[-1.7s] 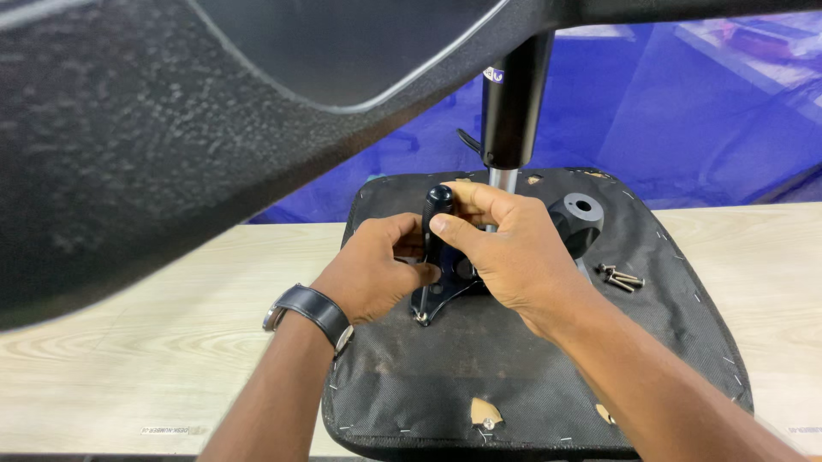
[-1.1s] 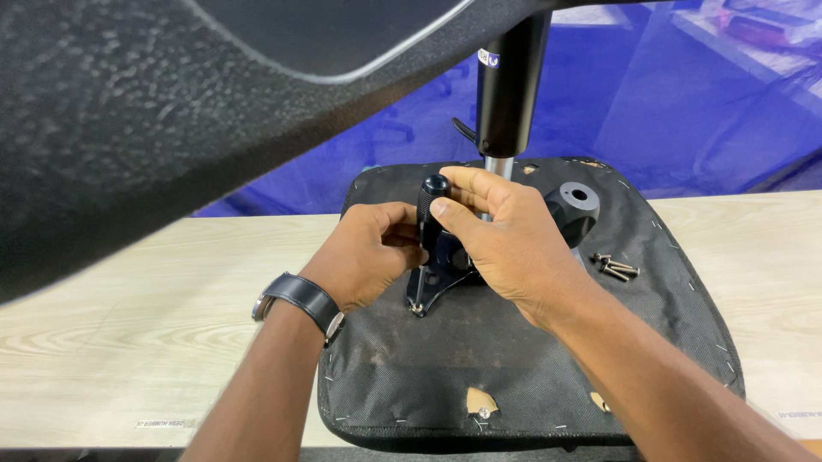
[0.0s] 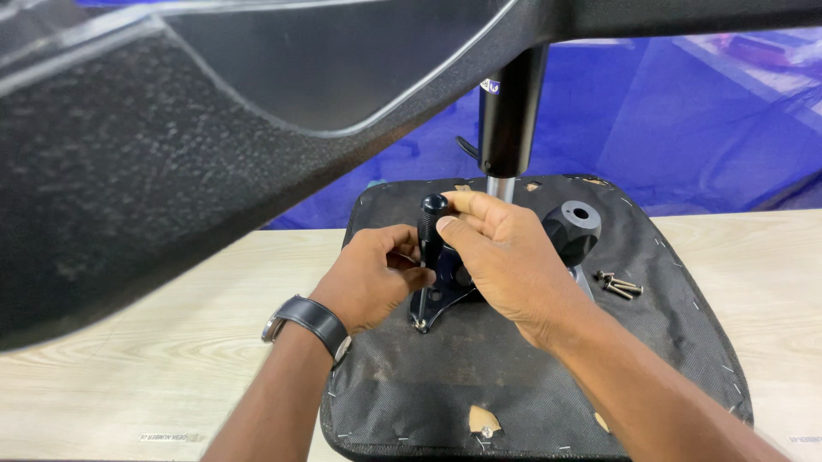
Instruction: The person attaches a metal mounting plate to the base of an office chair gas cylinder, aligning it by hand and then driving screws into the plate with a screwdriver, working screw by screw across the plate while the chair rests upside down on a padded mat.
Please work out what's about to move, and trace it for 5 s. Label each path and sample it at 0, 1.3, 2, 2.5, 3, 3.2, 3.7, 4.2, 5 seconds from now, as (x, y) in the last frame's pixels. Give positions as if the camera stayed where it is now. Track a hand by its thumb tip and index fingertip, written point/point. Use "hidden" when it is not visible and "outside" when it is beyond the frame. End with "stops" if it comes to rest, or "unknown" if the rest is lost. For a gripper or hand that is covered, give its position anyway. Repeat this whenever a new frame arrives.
left hand: (439, 276)/(438, 259) (441, 280)/(429, 266) (440, 281)/(431, 254) (442, 287)/(425, 263) (444, 277)/(425, 265) (435, 276)/(436, 252) (439, 285)/(433, 262) (438, 283)/(421, 267) (424, 276)/(438, 260)
right hand: (438, 222)/(423, 209) (415, 244)/(415, 251) (421, 235)/(422, 220) (420, 235)/(424, 224) (426, 231)/(437, 205) (431, 219)/(439, 188) (414, 238)/(423, 209) (417, 236)/(423, 234) (439, 224)/(437, 211)

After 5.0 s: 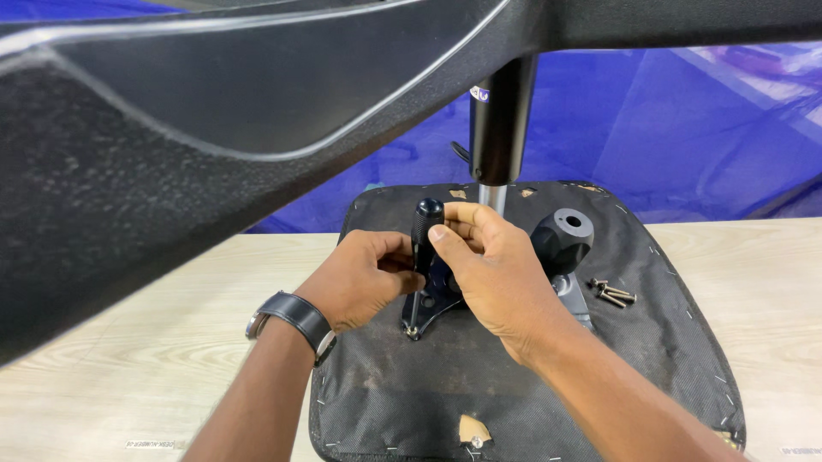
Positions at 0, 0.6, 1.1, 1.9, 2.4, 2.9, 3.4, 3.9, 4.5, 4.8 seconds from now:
left hand: (421, 282)/(435, 266) (436, 276)/(434, 261) (439, 282)/(425, 259) (430, 304)/(430, 270) (434, 295)/(434, 290) (432, 297)/(434, 289) (431, 289)/(431, 272) (423, 276)/(429, 255) (414, 282)/(431, 263) (442, 291)/(417, 273)
right hand: (437, 231)/(435, 217) (427, 232)/(426, 207) (417, 241)/(421, 222) (422, 233)/(432, 211) (414, 234)/(423, 216) (416, 237)/(425, 217) (417, 241)/(435, 199) (420, 236)/(413, 217) (430, 229)/(420, 217) (406, 228)/(425, 206)

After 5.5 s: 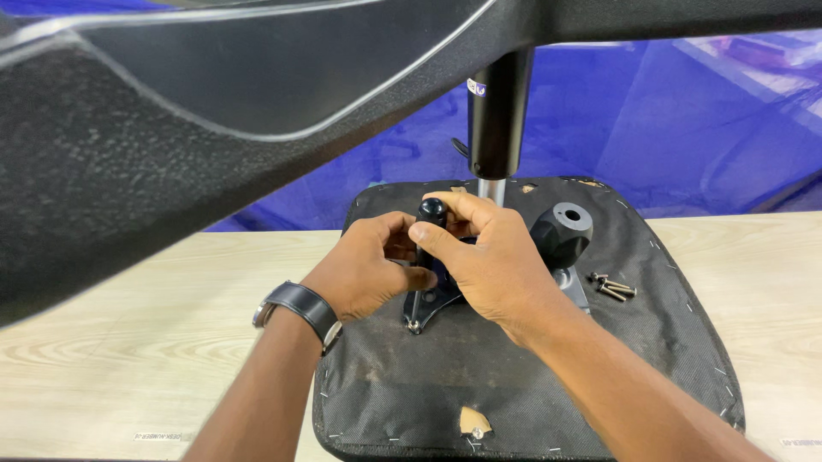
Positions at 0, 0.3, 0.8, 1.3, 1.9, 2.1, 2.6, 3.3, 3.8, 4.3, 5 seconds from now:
left hand: (430, 280)/(430, 241) (427, 269)/(420, 247) (430, 266)/(423, 241) (435, 280)/(420, 249) (432, 273)/(434, 246) (433, 273)/(435, 245) (442, 280)/(423, 250) (441, 284)/(437, 249) (438, 287)/(424, 259) (438, 283)/(419, 261) (440, 287)/(441, 258)
right hand: (416, 232)/(414, 215) (409, 226)/(416, 217) (412, 227)/(418, 206) (419, 223)/(431, 201) (420, 230)/(417, 229) (423, 229)/(420, 225) (413, 236)/(413, 239) (413, 235)/(412, 222) (420, 235)/(426, 216) (417, 237)/(417, 250) (417, 233)/(421, 224)

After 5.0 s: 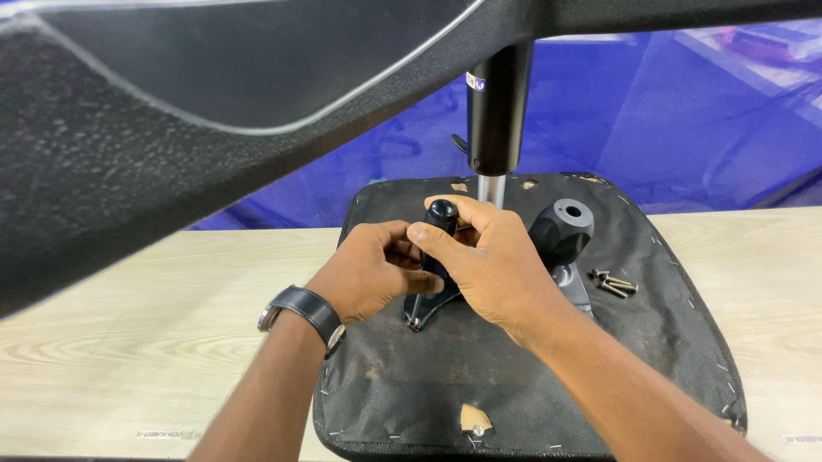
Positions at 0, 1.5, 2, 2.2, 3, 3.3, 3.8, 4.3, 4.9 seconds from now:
left hand: (438, 285)/(440, 256) (431, 280)/(427, 252) (444, 282)/(425, 252) (427, 271)/(437, 238) (433, 275)/(427, 248) (440, 287)/(426, 249) (439, 284)/(418, 265) (433, 291)/(410, 269) (438, 282)/(424, 258)
right hand: (415, 230)/(420, 222) (413, 236)/(412, 218) (413, 231)/(412, 243) (428, 228)/(418, 210) (418, 233)/(412, 224) (413, 239)/(425, 200) (413, 238)/(421, 255) (414, 234)/(421, 249) (411, 237)/(418, 214)

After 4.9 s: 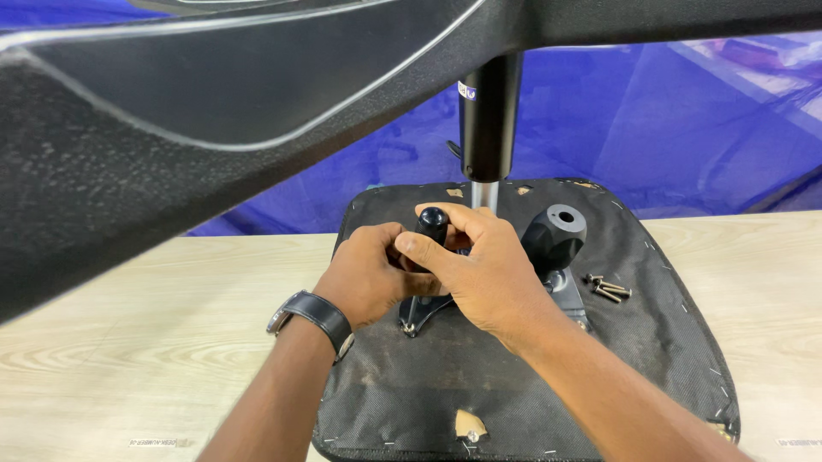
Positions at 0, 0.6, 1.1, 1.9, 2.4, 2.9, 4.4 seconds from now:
left hand: (434, 285)/(421, 260) (439, 287)/(411, 265) (429, 273)/(413, 255) (428, 278)/(434, 243) (431, 284)/(433, 265) (433, 286)/(416, 272) (435, 283)/(427, 258)
right hand: (407, 240)/(414, 217) (405, 243)/(415, 253) (406, 247)/(403, 249) (416, 237)/(414, 230) (427, 231)/(426, 229) (417, 234)/(413, 258) (419, 233)/(412, 227)

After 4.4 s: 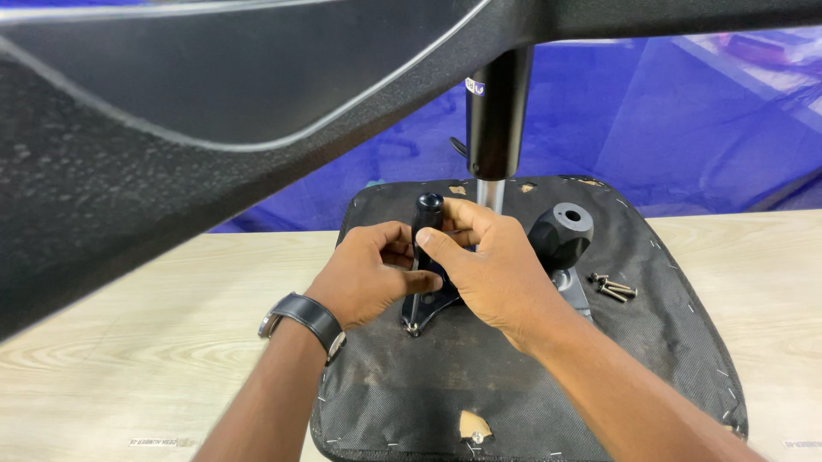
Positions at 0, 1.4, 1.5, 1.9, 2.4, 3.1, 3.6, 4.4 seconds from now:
left hand: (437, 283)/(429, 258) (433, 278)/(411, 270) (430, 279)/(410, 272) (430, 279)/(410, 271) (430, 277)/(410, 268) (424, 285)/(425, 257) (434, 289)/(406, 268) (432, 269)/(432, 244)

